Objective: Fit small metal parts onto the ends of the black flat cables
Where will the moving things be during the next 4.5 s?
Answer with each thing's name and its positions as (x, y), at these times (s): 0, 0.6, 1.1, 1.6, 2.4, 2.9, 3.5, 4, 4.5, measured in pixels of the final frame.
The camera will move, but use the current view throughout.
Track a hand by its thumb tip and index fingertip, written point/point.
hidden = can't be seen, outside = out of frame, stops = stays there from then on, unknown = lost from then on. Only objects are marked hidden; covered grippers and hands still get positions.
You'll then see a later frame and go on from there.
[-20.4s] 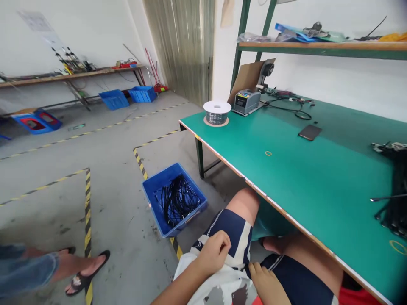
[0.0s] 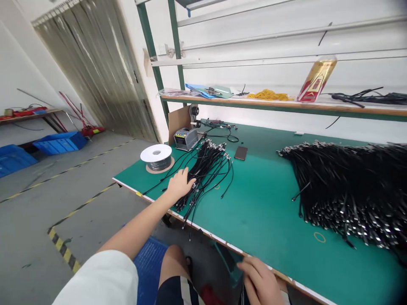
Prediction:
bundle of black flat cables: (202, 172) (200, 168) (200, 171) (200, 172) (197, 173) (198, 175) (195, 178) stops
pair of black flat cables: hidden hidden hidden hidden hidden hidden (201, 167) (200, 129) (144, 107)
left hand: (194, 182)/(189, 171) (190, 186)/(188, 181) (189, 186)/(187, 183) (188, 186)/(187, 182) (186, 183)/(186, 180) (186, 182)/(186, 180) (184, 178)/(184, 175) (142, 228)/(142, 223) (114, 264)/(112, 255)

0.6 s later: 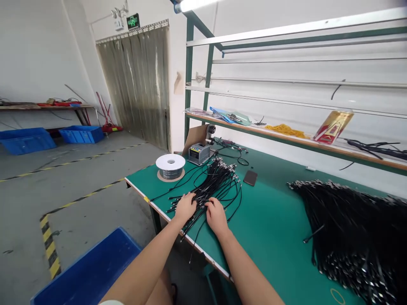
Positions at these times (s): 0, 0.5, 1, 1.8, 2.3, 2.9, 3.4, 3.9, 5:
bundle of black flat cables: (211, 185) (210, 187) (210, 188) (207, 189) (207, 190) (204, 193) stops
pair of black flat cables: hidden hidden hidden hidden hidden (214, 184) (229, 151) (226, 139) (239, 208)
left hand: (198, 201)/(197, 195) (198, 200)/(196, 197) (197, 200)/(196, 196) (195, 197)/(195, 194) (195, 196)/(195, 194) (194, 191)/(194, 188) (145, 235)/(145, 229) (119, 267)/(118, 257) outside
right hand: (205, 208)/(206, 203) (205, 208)/(206, 201) (202, 207)/(203, 202) (202, 211)/(202, 205) (202, 211)/(202, 206) (214, 183)/(215, 181) (251, 109)/(257, 108) (251, 62)/(233, 84) (262, 146)/(263, 152)

